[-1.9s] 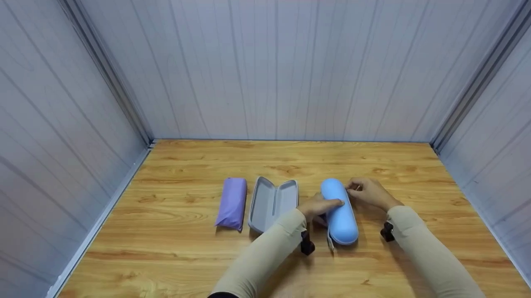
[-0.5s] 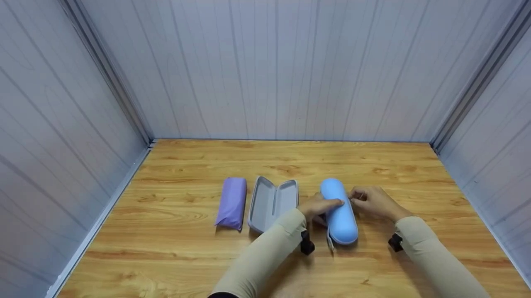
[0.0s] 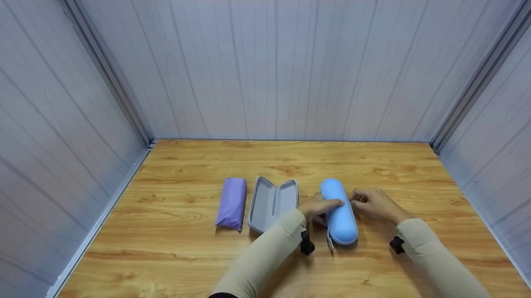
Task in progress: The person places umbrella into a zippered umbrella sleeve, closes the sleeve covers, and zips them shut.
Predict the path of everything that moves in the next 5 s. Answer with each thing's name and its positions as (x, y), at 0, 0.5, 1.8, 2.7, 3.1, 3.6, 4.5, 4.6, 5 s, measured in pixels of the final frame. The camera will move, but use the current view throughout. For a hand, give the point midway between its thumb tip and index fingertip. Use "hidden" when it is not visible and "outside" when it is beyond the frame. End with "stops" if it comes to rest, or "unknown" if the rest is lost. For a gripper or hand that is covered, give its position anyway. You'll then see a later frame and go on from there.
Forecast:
right hand: (348, 200) (349, 203) (353, 212) (356, 221) (359, 224) (362, 231) (361, 239) (361, 240) (358, 244)

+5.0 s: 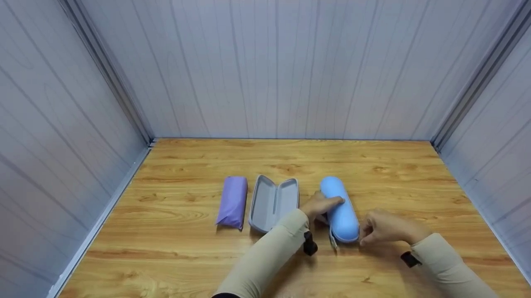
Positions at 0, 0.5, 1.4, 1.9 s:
right hand: (358, 242) (356, 245) (358, 234) (353, 205)

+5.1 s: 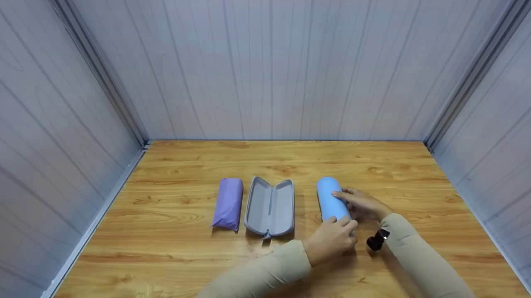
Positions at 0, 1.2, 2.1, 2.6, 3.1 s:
left hand: (348, 238) (344, 245) (335, 247) stops

